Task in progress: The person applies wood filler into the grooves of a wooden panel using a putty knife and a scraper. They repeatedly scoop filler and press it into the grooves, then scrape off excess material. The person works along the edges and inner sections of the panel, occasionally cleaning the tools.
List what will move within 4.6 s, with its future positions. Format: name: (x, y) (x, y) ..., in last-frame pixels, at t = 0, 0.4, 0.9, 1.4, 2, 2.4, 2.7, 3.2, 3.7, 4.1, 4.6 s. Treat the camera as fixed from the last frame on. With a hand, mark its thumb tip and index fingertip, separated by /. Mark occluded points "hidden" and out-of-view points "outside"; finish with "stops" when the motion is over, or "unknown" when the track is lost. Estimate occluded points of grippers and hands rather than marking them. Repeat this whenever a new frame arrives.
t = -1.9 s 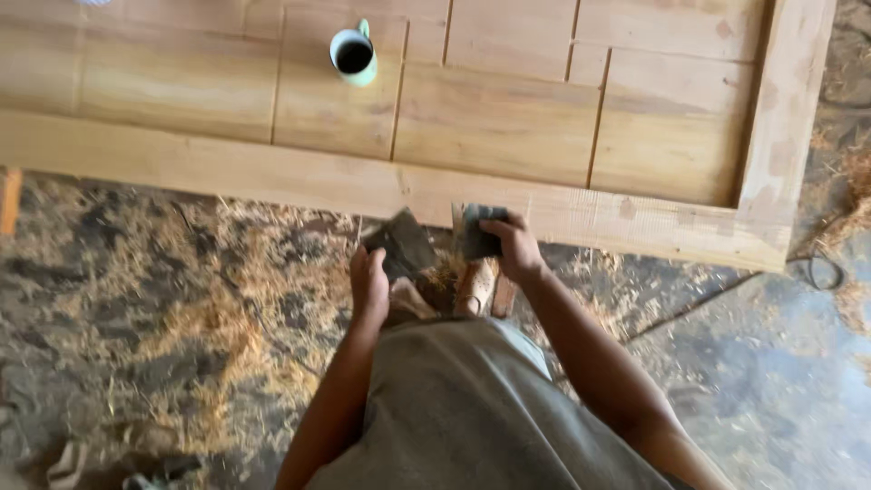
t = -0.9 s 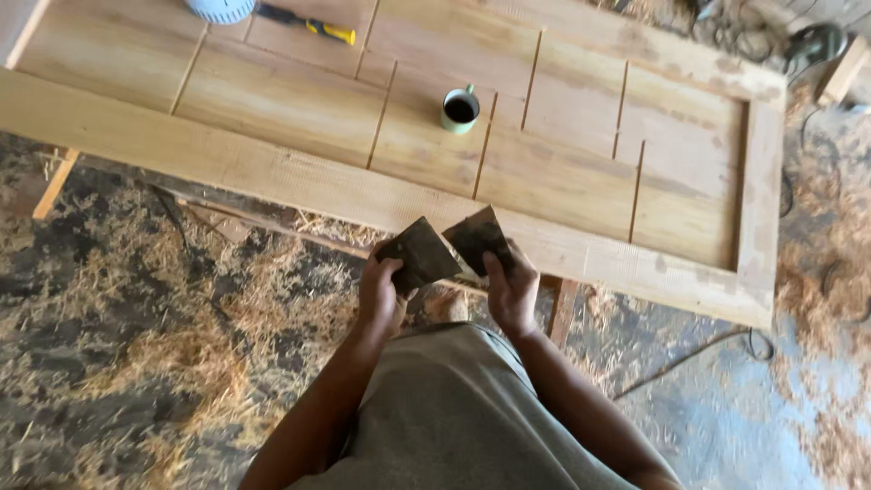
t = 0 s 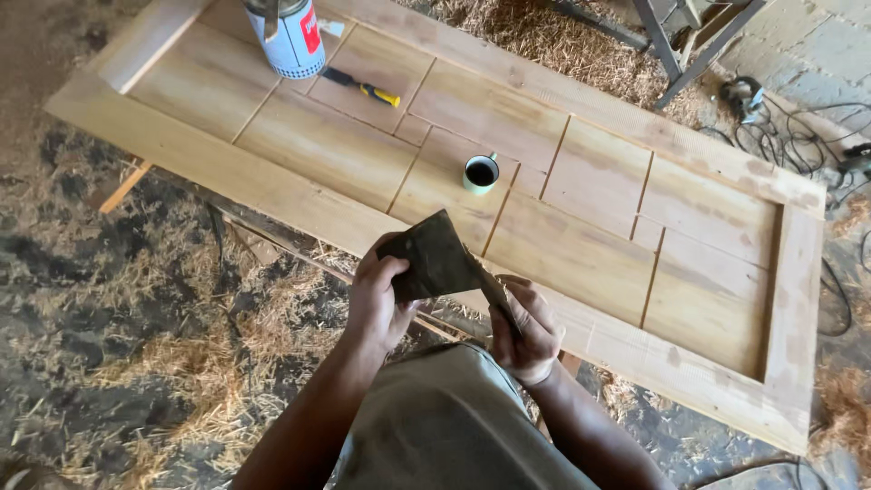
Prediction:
wide dark metal scraper: (433, 259) (400, 262) (373, 268) (361, 278) (351, 281) (345, 280) (390, 307) (382, 294) (327, 289) (322, 303) (307, 282)
smaller metal scraper: (495, 294) (454, 296) (427, 314) (417, 301) (420, 298) (429, 278) (441, 232) (435, 255) (430, 275) (396, 271) (390, 256)
left hand: (402, 253)/(411, 232) (369, 260)/(381, 241) (342, 269)/(349, 247) (335, 287)/(335, 256) (325, 293)/(324, 265) (319, 292)/(320, 260) (359, 301)/(381, 275) (351, 290)/(371, 269) (301, 286)/(312, 262) (298, 297)/(312, 268) (273, 283)/(288, 259)
right hand: (500, 292)/(500, 276) (456, 298)/(451, 281) (420, 298)/(415, 287) (415, 311)/(412, 297) (425, 311)/(423, 299) (438, 271)/(435, 259) (464, 192)/(449, 219) (429, 247)/(407, 258) (423, 247)/(426, 246) (382, 253)/(400, 248) (371, 240)/(394, 241)

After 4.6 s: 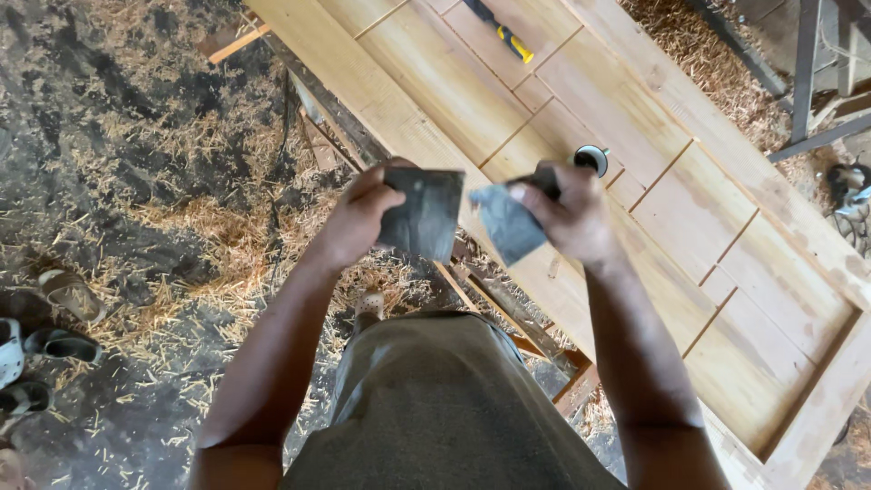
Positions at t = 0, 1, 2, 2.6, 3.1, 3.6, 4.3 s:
wide dark metal scraper: (422, 211) (440, 202) (418, 184) (441, 223) (446, 198) (447, 182) (556, 408)
smaller metal scraper: (514, 218) (523, 212) (533, 224) (485, 201) (527, 188) (509, 250) outside
left hand: (395, 200)/(410, 181) (417, 177)/(437, 161) (399, 171)/(408, 170) (459, 201)/(479, 207) (460, 192)/(462, 208) (440, 158)/(458, 176) (567, 380)/(573, 384)
right hand: (506, 195)/(523, 204) (516, 188)/(536, 190) (547, 197)/(539, 199) (505, 172)/(503, 187) (550, 165)/(538, 170) (535, 229)/(523, 237) outside

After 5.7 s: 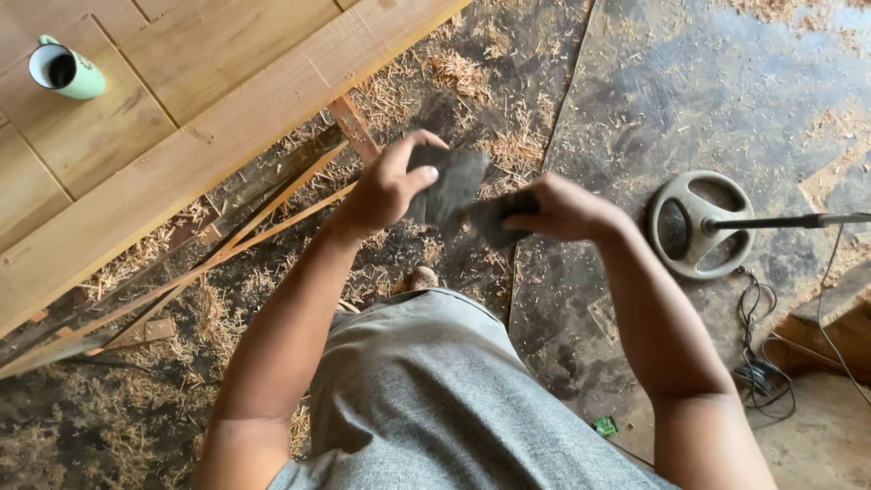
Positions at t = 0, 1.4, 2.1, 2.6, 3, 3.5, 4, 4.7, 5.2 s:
wide dark metal scraper: (446, 185) (430, 210) (421, 213) (428, 216) (430, 212) (423, 221) (404, 234) (303, 258) (164, 285)
smaller metal scraper: (501, 218) (489, 221) (460, 220) (481, 220) (495, 220) (487, 221) (462, 233) (340, 211) hidden
left hand: (426, 176)/(436, 162) (416, 205)/(415, 189) (401, 186)/(399, 184) (406, 204)/(403, 200) (407, 204)/(405, 199) (398, 202)/(400, 194) (385, 213)/(381, 204) (295, 269)/(287, 258) (160, 301)/(178, 293)
right hand: (513, 220)/(501, 207) (488, 232)/(491, 224) (477, 233)/(468, 219) (456, 258)/(444, 240) (494, 222)/(490, 212) (484, 217)/(481, 218) (470, 234)/(465, 229) (350, 211)/(345, 205) (210, 286)/(230, 293)

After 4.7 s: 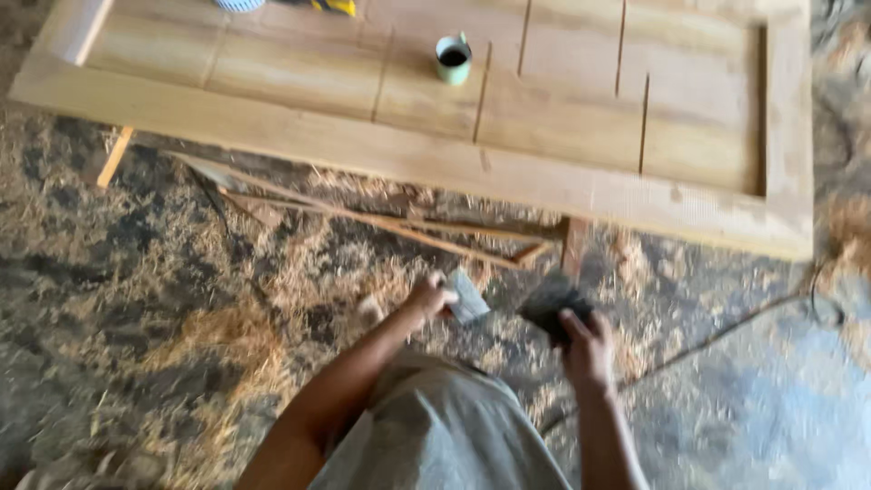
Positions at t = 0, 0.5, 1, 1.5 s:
wide dark metal scraper: (464, 297) (373, 226) (271, 207) (269, 205)
left hand: (455, 299)/(450, 284) (364, 235)/(370, 238) (252, 202)/(256, 211) (253, 200)/(256, 205)
right hand: (566, 316)/(561, 306) (396, 255)/(399, 270) (488, 64)/(493, 54) (486, 67)/(485, 70)

